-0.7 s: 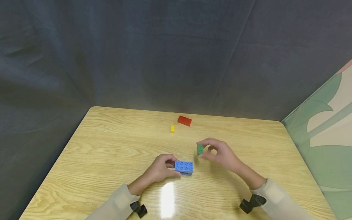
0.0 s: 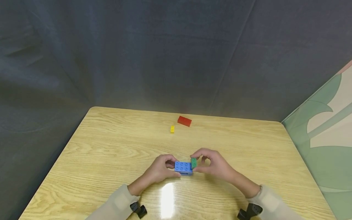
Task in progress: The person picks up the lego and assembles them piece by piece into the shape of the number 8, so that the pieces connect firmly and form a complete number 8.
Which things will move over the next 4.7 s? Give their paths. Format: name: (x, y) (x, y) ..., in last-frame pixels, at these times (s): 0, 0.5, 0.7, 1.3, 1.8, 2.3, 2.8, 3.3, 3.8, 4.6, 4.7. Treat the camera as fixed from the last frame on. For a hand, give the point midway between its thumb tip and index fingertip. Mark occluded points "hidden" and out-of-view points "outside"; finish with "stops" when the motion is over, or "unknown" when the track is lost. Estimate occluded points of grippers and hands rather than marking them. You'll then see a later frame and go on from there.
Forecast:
left hand: (184, 170) (184, 170) (184, 170) (184, 170) (184, 170) (184, 170) (184, 170) (184, 170) (184, 169) (174, 139) (174, 136)

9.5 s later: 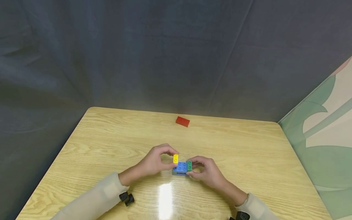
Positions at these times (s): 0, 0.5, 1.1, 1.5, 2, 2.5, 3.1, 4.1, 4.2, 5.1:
right hand: (191, 169) (191, 169) (191, 168) (191, 168) (191, 168) (191, 168) (191, 168) (201, 137) (201, 135) (194, 120)

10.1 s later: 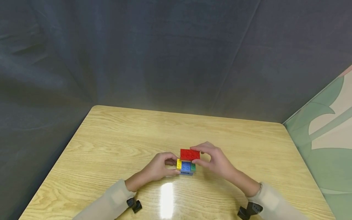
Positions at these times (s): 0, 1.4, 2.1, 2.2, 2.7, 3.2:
flat red lego plate: (190, 155) (187, 163) stops
right hand: (195, 156) (192, 164) stops

